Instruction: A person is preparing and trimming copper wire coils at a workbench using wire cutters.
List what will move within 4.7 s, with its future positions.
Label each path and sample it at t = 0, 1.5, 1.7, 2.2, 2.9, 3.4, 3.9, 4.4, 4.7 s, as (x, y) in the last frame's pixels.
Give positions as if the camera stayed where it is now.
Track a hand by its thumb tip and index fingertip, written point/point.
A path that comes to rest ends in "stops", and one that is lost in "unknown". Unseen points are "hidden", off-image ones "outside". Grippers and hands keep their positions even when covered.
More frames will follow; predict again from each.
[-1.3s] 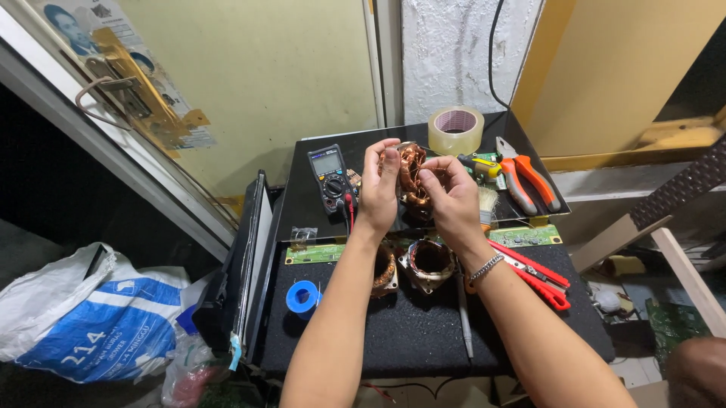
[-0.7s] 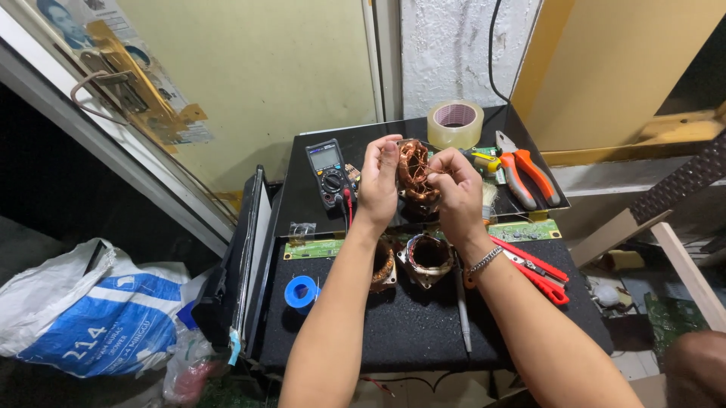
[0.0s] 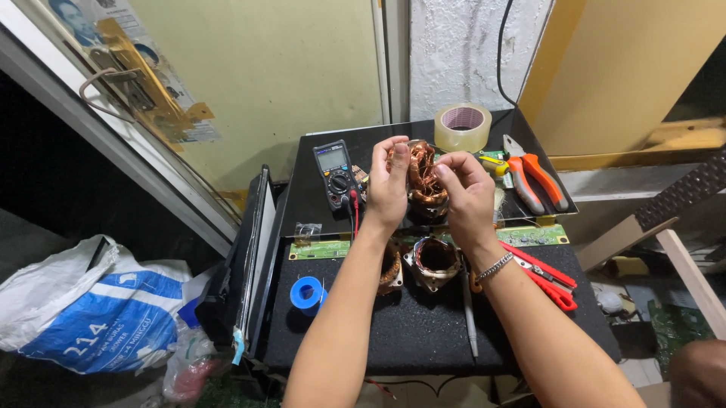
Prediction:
copper-wound motor stator: (419, 165) (411, 163) (413, 163) (410, 163) (408, 161) (404, 159) (404, 159) (400, 158) (397, 163)
left hand: (405, 145)/(412, 140) (401, 145)/(408, 138) (402, 148)/(407, 138) (400, 147)/(402, 139) (410, 148)/(409, 138) (403, 144)/(399, 137) stops
right hand: (439, 167)/(436, 168) (437, 165)/(423, 188) (442, 162)/(426, 189) (435, 166)/(427, 164) (435, 164)/(427, 170) (437, 168)/(433, 166) (438, 176)/(438, 186) (429, 172)/(421, 164) (426, 185)/(413, 179)

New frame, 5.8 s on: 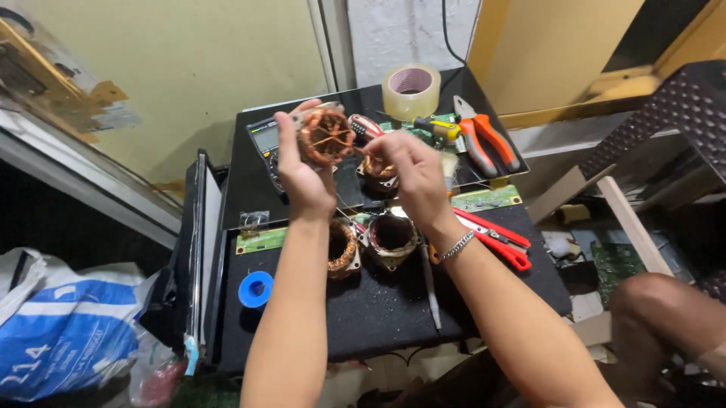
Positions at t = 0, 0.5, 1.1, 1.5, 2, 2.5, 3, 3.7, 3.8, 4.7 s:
red utility knife: (495, 239) (459, 221) (436, 121) (407, 139) (389, 155) (380, 153) (378, 151) (381, 170) (384, 178) (386, 167)
left hand: (277, 114)/(318, 102) (321, 107)/(328, 121) (309, 109)/(339, 112) (307, 108)/(326, 120) (315, 106)/(324, 114) (321, 115)/(311, 120) (345, 127)/(319, 127) (347, 130)/(316, 123) (337, 125)/(308, 120) (338, 124)/(310, 123)
right hand: (384, 143)/(363, 152) (463, 235)/(469, 213) (438, 140)/(439, 113) (411, 152)/(406, 123) (386, 166)/(375, 128) (384, 167)/(368, 131) (387, 168)/(369, 135) (379, 186)/(369, 152) (379, 186)/(366, 157) (382, 181)/(367, 140)

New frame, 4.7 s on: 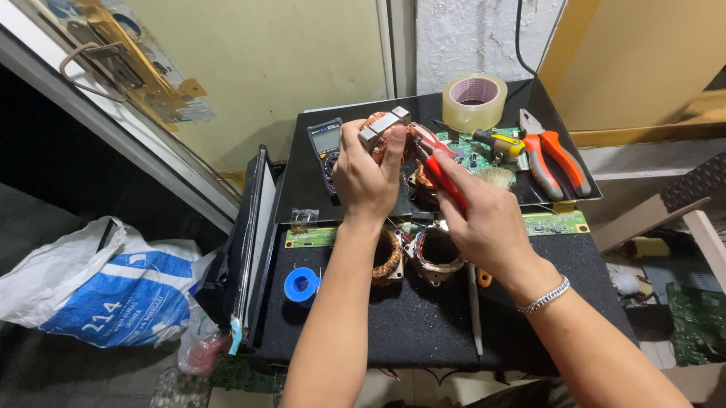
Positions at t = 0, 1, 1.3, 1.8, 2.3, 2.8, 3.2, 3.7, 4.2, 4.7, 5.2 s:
copper-wound motor stator: (386, 133) (386, 133) (382, 132) (413, 134) (446, 155) (404, 147) (389, 149) (392, 151) (397, 152) (392, 141) (444, 149)
red utility knife: (445, 180) (443, 194) (480, 152) (484, 156) (487, 163) (474, 157) (451, 171) (442, 170) (442, 169) (452, 169) (489, 168)
left hand: (401, 133)/(372, 129) (399, 135)/(372, 126) (353, 131)/(375, 126) (390, 119)/(396, 127) (457, 150)/(447, 116) (414, 128)/(400, 135) (401, 130)/(383, 138) (416, 140)/(384, 141) (417, 139)/(388, 145) (397, 128)/(381, 126) (447, 132)/(433, 128)
right hand: (438, 193)/(428, 151) (439, 199)/(424, 179) (472, 159)/(478, 130) (472, 166)/(470, 151) (469, 157)/(471, 154) (465, 166)/(475, 148) (443, 180)/(439, 154) (444, 182)/(439, 159) (442, 186)/(443, 166) (450, 185)/(450, 164) (473, 150)/(474, 154)

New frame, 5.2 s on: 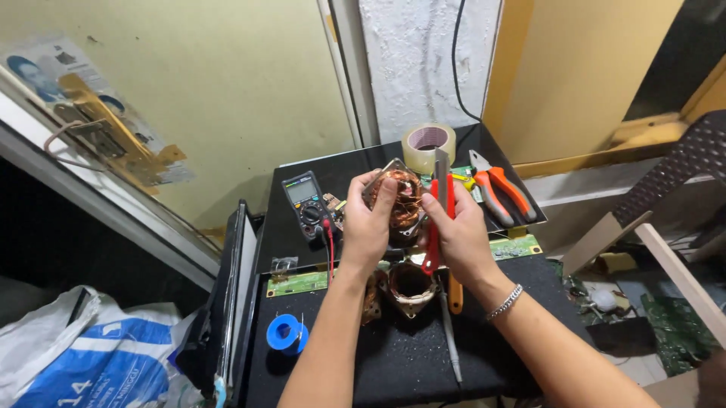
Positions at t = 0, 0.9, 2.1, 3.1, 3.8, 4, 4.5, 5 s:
copper-wound motor stator: (398, 194) (400, 200) (362, 192) (369, 189) (393, 198) (389, 201) (395, 200) (361, 195)
red utility knife: (439, 206) (442, 208) (418, 207) (425, 213) (436, 211) (433, 212) (444, 208) (417, 201)
left hand: (397, 180)/(388, 176) (411, 206)/(383, 174) (371, 188)/(353, 174) (375, 189)/(353, 167) (401, 195)/(379, 175) (383, 200)/(372, 183) (388, 181)/(389, 176) (365, 180)/(352, 186)
right hand: (423, 193)/(426, 195) (428, 188)/(430, 188) (412, 215)/(411, 196) (421, 218)/(416, 206) (408, 210)/(423, 203) (405, 214)/(418, 206) (417, 202)/(427, 195) (415, 213)/(409, 196)

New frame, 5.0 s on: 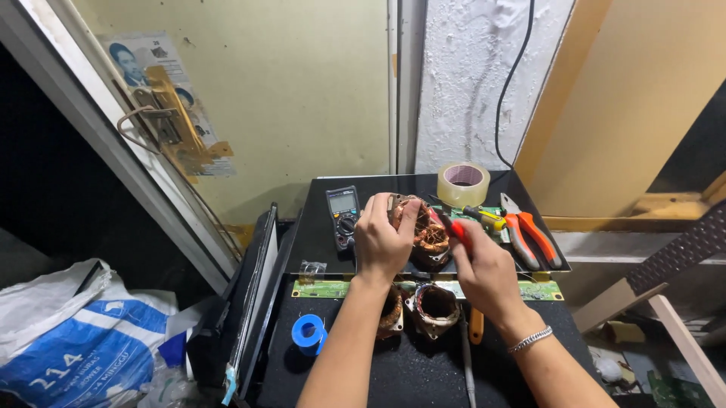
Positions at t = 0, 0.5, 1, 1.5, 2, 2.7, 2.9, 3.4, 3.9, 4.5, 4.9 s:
copper-wound motor stator: (408, 215) (410, 218) (422, 222) (434, 220) (429, 222) (442, 225) (427, 220) (412, 216) (423, 219) stops
red utility knife: (457, 230) (448, 238) (444, 242) (461, 253) (469, 249) (479, 245) (473, 243) (453, 242) stops
left hand: (416, 202)/(400, 206) (427, 209)/(402, 205) (441, 217)/(413, 207) (420, 197)/(428, 201) (429, 224)/(426, 202) (454, 210)/(434, 216) (438, 205)/(416, 214) (427, 205)/(399, 211) (438, 213)/(410, 213) (431, 209)/(405, 215) (436, 213)/(407, 215)
right hand: (453, 240)/(451, 224) (443, 250)/(442, 235) (446, 255)/(448, 251) (447, 238)/(451, 234) (448, 240)/(454, 230) (467, 230)/(468, 220) (464, 229)/(459, 221) (449, 252)/(446, 232) (449, 257)/(455, 249) stops

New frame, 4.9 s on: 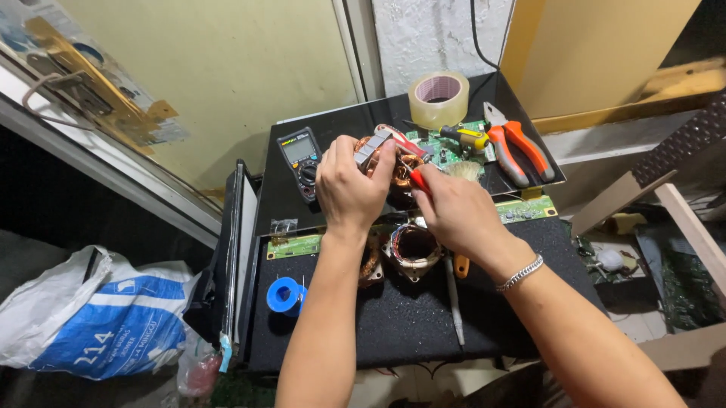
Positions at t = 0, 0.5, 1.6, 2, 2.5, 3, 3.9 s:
copper-wound motor stator: (379, 158) (386, 160) (371, 148) (403, 153) (397, 163) (402, 159) (398, 166)
red utility knife: (419, 179) (419, 181) (441, 165) (453, 172) (445, 176) (453, 172) (445, 175)
left hand: (394, 146)/(363, 153) (400, 152)/(369, 158) (364, 131)/(359, 146) (418, 151)/(397, 143) (398, 165)/(387, 155) (416, 153)/(399, 147) (395, 165)/(385, 155)
right hand: (418, 192)/(421, 182) (420, 196)/(425, 188) (429, 169)/(433, 168) (426, 165)/(438, 156) (415, 174)/(429, 163) (425, 164)/(434, 156) (421, 171)/(429, 162)

